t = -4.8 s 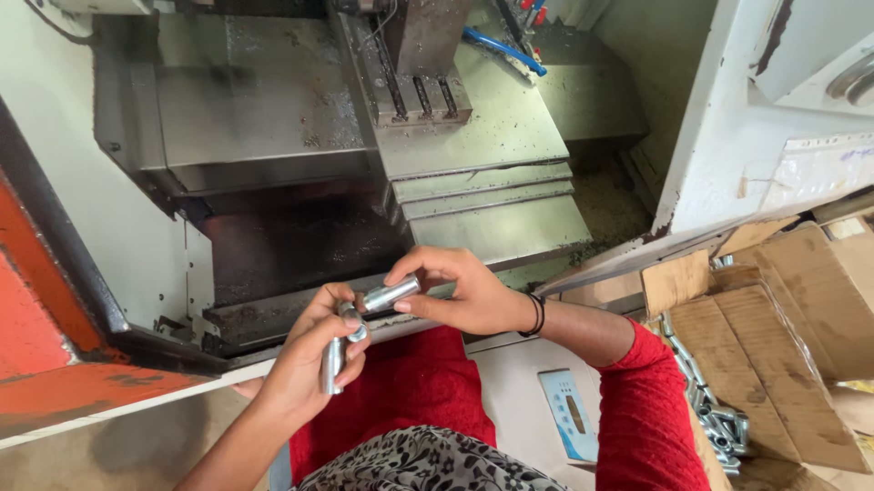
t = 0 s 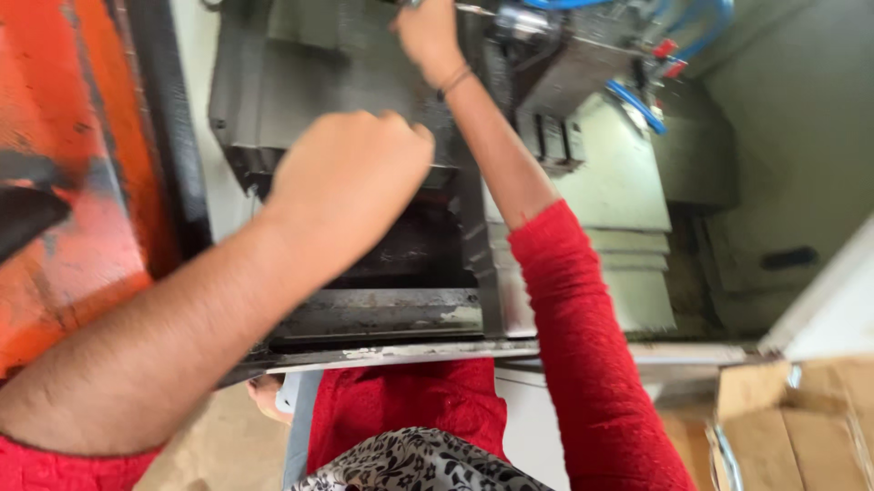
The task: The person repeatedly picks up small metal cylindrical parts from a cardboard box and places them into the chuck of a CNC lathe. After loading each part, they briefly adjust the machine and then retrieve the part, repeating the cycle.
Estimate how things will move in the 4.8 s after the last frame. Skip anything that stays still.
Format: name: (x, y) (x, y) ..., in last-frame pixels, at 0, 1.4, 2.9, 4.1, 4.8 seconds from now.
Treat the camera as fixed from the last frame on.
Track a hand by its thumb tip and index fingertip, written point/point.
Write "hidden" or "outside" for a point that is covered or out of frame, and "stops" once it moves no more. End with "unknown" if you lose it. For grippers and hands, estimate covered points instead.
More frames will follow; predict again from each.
small silver metal cylinder: hidden (491, 370) (575, 420) (512, 392) (589, 363)
small silver metal cylinder: hidden (454, 375) (526, 413) (429, 415) (473, 452)
left hand: (392, 166)/(392, 162) (492, 383)/(488, 356) (565, 433)/(571, 408) (475, 400)/(473, 382) (520, 439)/(515, 430)

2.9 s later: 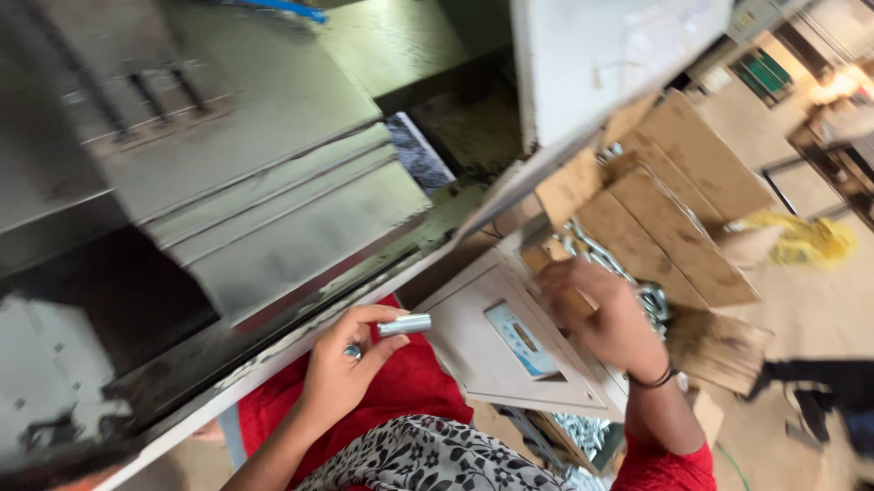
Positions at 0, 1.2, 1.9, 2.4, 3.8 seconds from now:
small silver metal cylinder: (404, 325) (297, 350) (292, 292) (242, 271) outside
small silver metal cylinder: (352, 351) (230, 423) (245, 442) hidden hidden
left hand: (402, 342)/(394, 318) (273, 378)/(262, 363) (291, 398)/(279, 394) (286, 369)/(275, 362) outside
right hand: (561, 298)/(551, 282) (291, 375)/(272, 350) (282, 314)/(274, 287) (250, 291)/(225, 261) outside

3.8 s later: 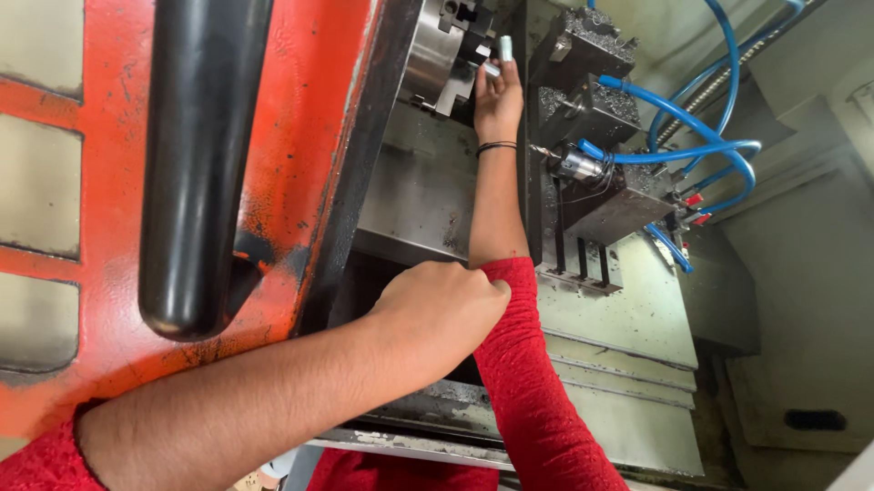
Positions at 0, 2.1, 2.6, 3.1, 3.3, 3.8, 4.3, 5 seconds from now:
small silver metal cylinder: hidden hidden hidden hidden (470, 235) (595, 429) (571, 451) outside
left hand: (462, 314)/(472, 294) (454, 314)/(460, 297) (439, 212)/(454, 182) unknown

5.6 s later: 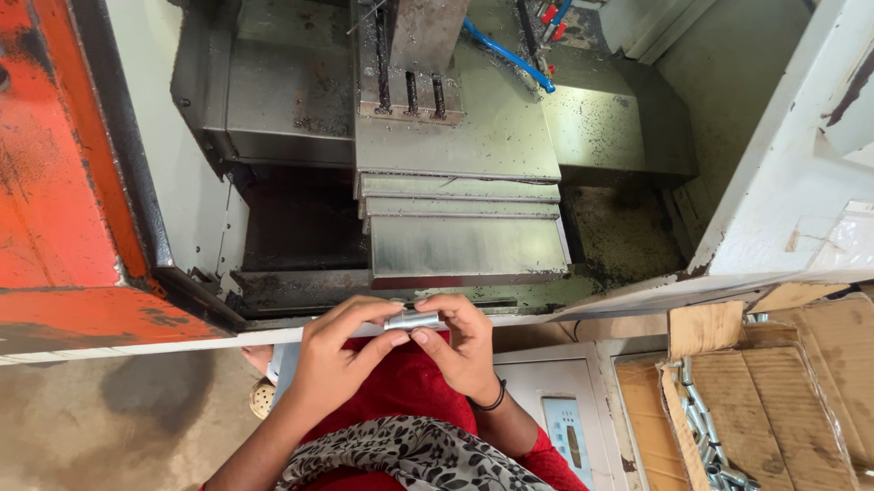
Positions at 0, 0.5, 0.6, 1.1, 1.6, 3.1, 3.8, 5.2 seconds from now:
small silver metal cylinder: (411, 321) (411, 315) (413, 316) (412, 322) (409, 323) (332, 73) outside outside
left hand: (401, 336)/(395, 306) (398, 329)/(400, 302) (399, 331)/(401, 301) (395, 321)/(388, 298) (387, 314)/(388, 298) (325, 120)/(322, 104) (322, 160)/(330, 132) (317, 157)/(327, 132)
right hand: (416, 333)/(422, 308) (416, 328)/(423, 305) (418, 328)/(423, 306) (411, 335)/(417, 309) (408, 336)/(411, 310) (326, 79)/(333, 65) outside outside

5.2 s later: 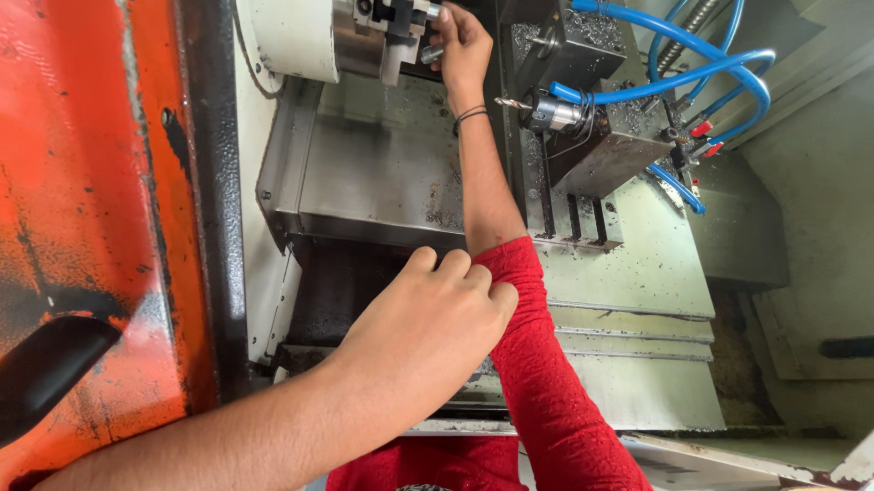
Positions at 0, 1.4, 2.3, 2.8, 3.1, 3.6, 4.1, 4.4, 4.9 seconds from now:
small silver metal cylinder: (432, 55) (435, 79) outside outside outside hidden hidden hidden hidden
small silver metal cylinder: (427, 10) (433, 32) hidden hidden hidden hidden hidden hidden hidden
left hand: (454, 334)/(470, 312) (472, 309)/(482, 291) (542, 414)/(551, 367) outside outside outside outside outside outside
right hand: (441, 11)/(439, 4) (435, 39)/(450, 14) outside outside outside outside outside outside outside

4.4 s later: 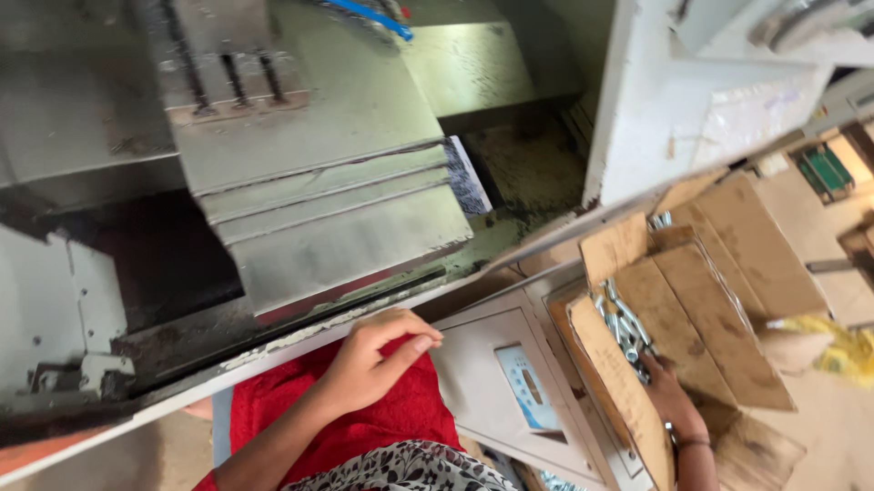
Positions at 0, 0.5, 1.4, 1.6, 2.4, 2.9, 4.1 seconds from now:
handful of silver metal cylinders: hidden hidden (625, 375) (633, 369) (637, 375) (637, 377) (709, 362)
left hand: (429, 342)/(435, 339) (626, 358)/(636, 342) (625, 361)/(642, 348) (621, 362)/(638, 352) (625, 364)/(639, 351) (625, 363)/(639, 351) (643, 295)/(642, 291)
right hand: (619, 376)/(639, 346) (627, 374)/(643, 355) (607, 386)/(628, 356) (610, 384)/(629, 357) (621, 384)/(628, 367) (619, 386)/(624, 370) (697, 363)/(704, 349)

